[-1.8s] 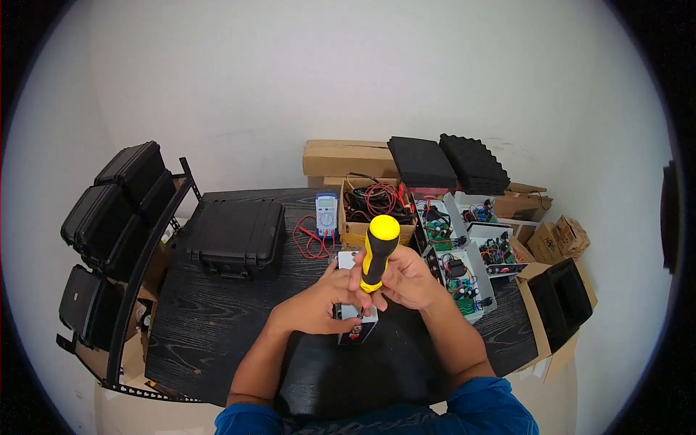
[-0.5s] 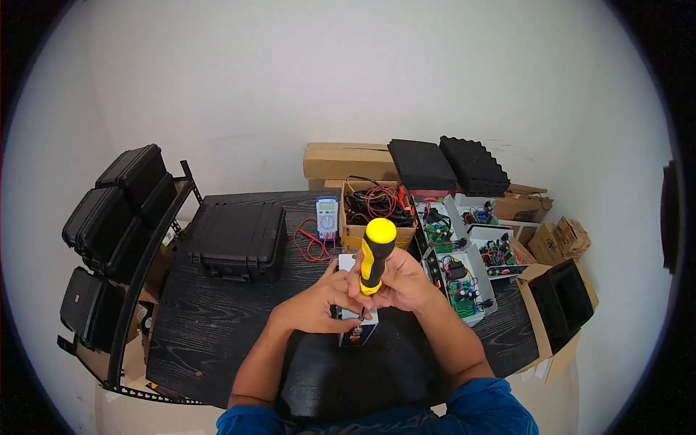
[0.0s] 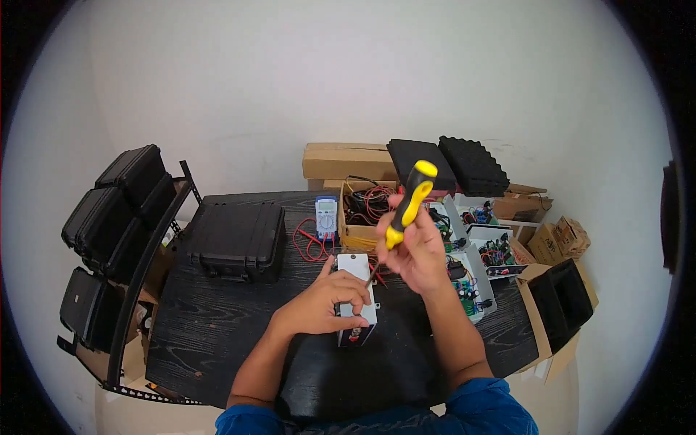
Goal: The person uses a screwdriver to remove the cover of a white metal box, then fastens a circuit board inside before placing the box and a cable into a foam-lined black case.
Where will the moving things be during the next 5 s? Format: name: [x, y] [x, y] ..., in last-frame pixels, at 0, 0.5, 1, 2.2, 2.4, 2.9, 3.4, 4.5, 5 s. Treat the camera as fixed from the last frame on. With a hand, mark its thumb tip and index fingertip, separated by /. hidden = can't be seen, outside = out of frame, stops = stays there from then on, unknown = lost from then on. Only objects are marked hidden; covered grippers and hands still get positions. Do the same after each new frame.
yellow and black screwdriver: [394, 234] [370, 210] [362, 213] [356, 214] [353, 217] [352, 214] [352, 218] [350, 215] [349, 211]
left hand: [364, 325]/[353, 316] [333, 260]/[328, 257] [334, 270]/[333, 261] [370, 275]/[349, 253] stops
right hand: [414, 224]/[390, 198] [379, 205]/[371, 183] [365, 210]/[357, 189] [361, 209]/[354, 197] [354, 216]/[346, 205] [357, 211]/[347, 197] [360, 204]/[350, 197] [351, 211]/[341, 198] [355, 206]/[346, 198]

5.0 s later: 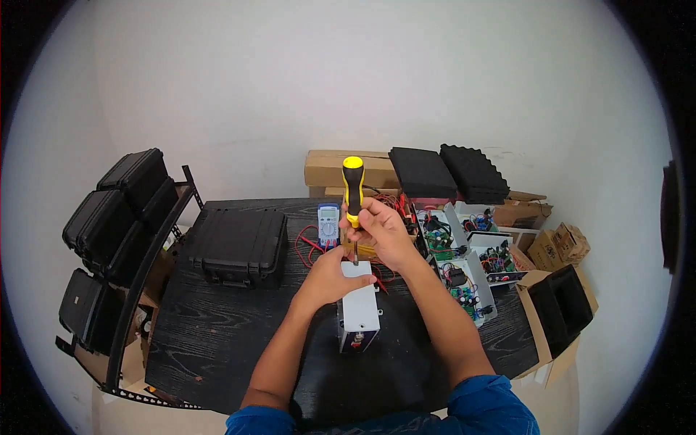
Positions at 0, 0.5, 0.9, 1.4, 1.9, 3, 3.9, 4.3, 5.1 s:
yellow and black screwdriver: [353, 219] [352, 221] [351, 220] [349, 221] [350, 220] [392, 200] [406, 296] [420, 300] [420, 300]
white metal box cover: [359, 296] [359, 296] [359, 296] [359, 296] [359, 295] [359, 296] [357, 295] [355, 296] [339, 329]
metal box base with circuit board: [357, 337] [357, 338] [357, 337] [358, 337] [357, 337] [357, 338] [354, 338] [354, 338] [329, 361]
left hand: [372, 281]/[351, 264] [373, 282]/[350, 263] [373, 281]/[350, 263] [372, 281]/[350, 262] [372, 282]/[351, 261] [357, 262]/[354, 258] [338, 248]/[335, 245] [366, 287]/[359, 262] [298, 304]/[303, 289]
right hand: [359, 214]/[350, 206] [356, 215]/[349, 201] [357, 217]/[347, 203] [357, 216]/[344, 208] [356, 217]/[348, 203] [399, 195]/[388, 191] [394, 301]/[405, 297] [370, 337]/[375, 286] [353, 361]/[341, 313]

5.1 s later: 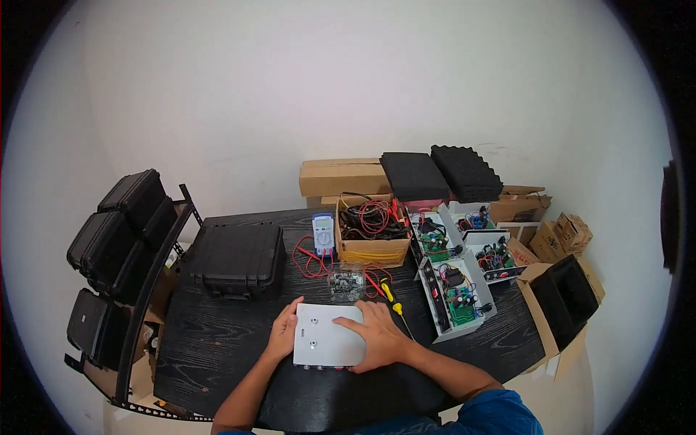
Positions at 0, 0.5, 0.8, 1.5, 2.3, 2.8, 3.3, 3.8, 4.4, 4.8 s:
white metal box cover: [338, 335] [343, 340] [345, 339] [345, 335] [346, 330] [346, 330] [339, 328] [331, 332] [532, 291] [531, 315]
metal box base with circuit board: [329, 368] [332, 370] [340, 369] [345, 363] [347, 359] [346, 362] [346, 362] [346, 362] [348, 341] [346, 342]
left hand: [295, 313]/[301, 298] [309, 375]/[301, 309] [316, 380]/[302, 314] [316, 377]/[299, 315] [309, 353]/[303, 318] [310, 349]/[301, 320] [303, 338]/[290, 318] [273, 329]/[284, 312] [310, 335]/[301, 311] [309, 337]/[302, 312]
right hand: [352, 366]/[337, 320] [353, 368]/[341, 320] [323, 364]/[321, 313] [312, 342]/[318, 314] [338, 314]/[331, 291] [387, 347]/[379, 309] [375, 335]/[385, 297] [327, 360]/[319, 354] [561, 302]/[546, 287] [554, 318]/[543, 312]

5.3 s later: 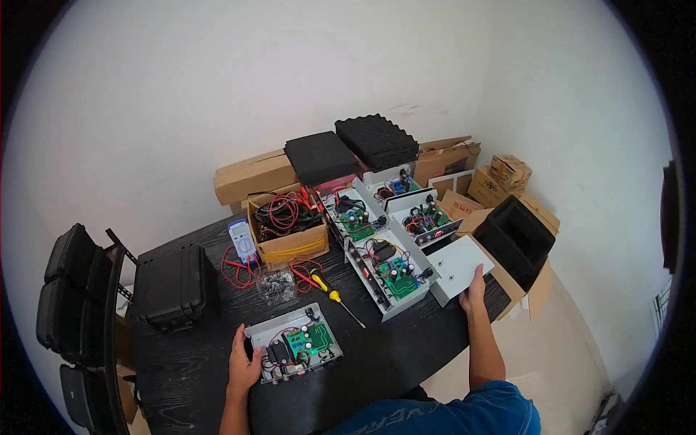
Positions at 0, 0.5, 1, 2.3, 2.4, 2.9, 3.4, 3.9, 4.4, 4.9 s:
yellow and black screwdriver: [334, 295] [334, 295] [334, 295] [272, 314] [272, 316] [272, 318] [271, 322] [269, 328] [285, 331] [282, 343]
left hand: [258, 348]/[241, 326] [260, 348]/[242, 326] [262, 357]/[239, 327] [276, 365]/[248, 320] [269, 348]/[250, 317] [276, 333]/[276, 323] [279, 334]/[281, 323] [281, 335]/[279, 325] [268, 329]/[267, 317] [269, 329]/[267, 317]
right hand: [481, 263]/[466, 260] [471, 260]/[458, 261] [483, 261]/[482, 269] [273, 317]/[267, 303] [272, 317]/[266, 305] [273, 319]/[266, 306] [269, 323]/[260, 306] [270, 329]/[257, 312] [283, 337]/[275, 320] [284, 346]/[272, 333]

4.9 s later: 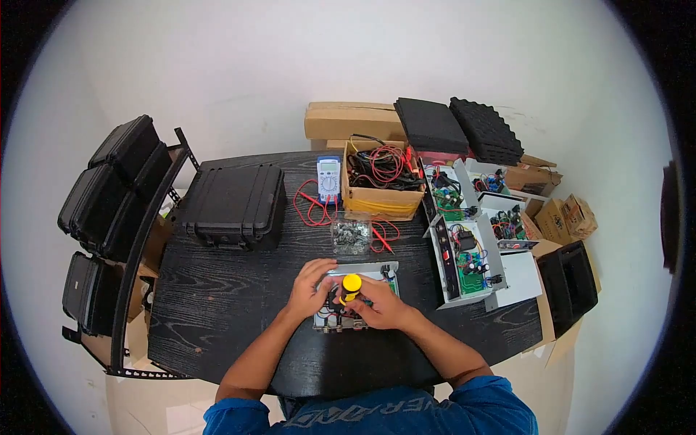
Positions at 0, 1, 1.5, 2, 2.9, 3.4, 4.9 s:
yellow and black screwdriver: [347, 299] [396, 250] [414, 267] [414, 270] [416, 276] stops
metal box base with circuit board: [350, 307] [358, 296] [354, 295] [352, 296] [345, 275] [354, 274] [357, 275]
left hand: [332, 278]/[334, 266] [325, 271]/[324, 256] [317, 266]/[323, 265] [314, 264]/[319, 261] [330, 307]/[339, 245] [353, 317]/[334, 233] [341, 270]/[341, 256]
right hand: [348, 302]/[340, 284] [389, 258]/[399, 223] [410, 267]/[405, 240] [366, 277]/[376, 239] [360, 322]/[357, 253] [364, 302]/[366, 249] [364, 302]/[345, 259]

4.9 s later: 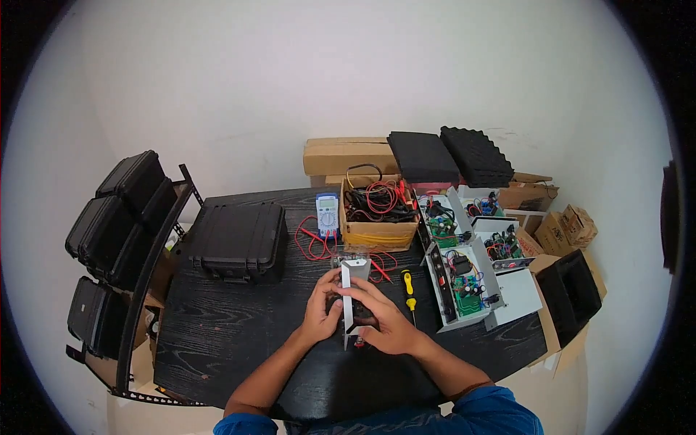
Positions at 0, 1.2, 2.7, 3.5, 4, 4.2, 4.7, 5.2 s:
left hand: [341, 300]/[340, 287] [339, 290]/[338, 289] [332, 309]/[332, 300] [341, 320]/[340, 317] [341, 318]/[340, 319] [338, 313]/[337, 310] [341, 319]/[341, 320] [340, 312]/[339, 320]

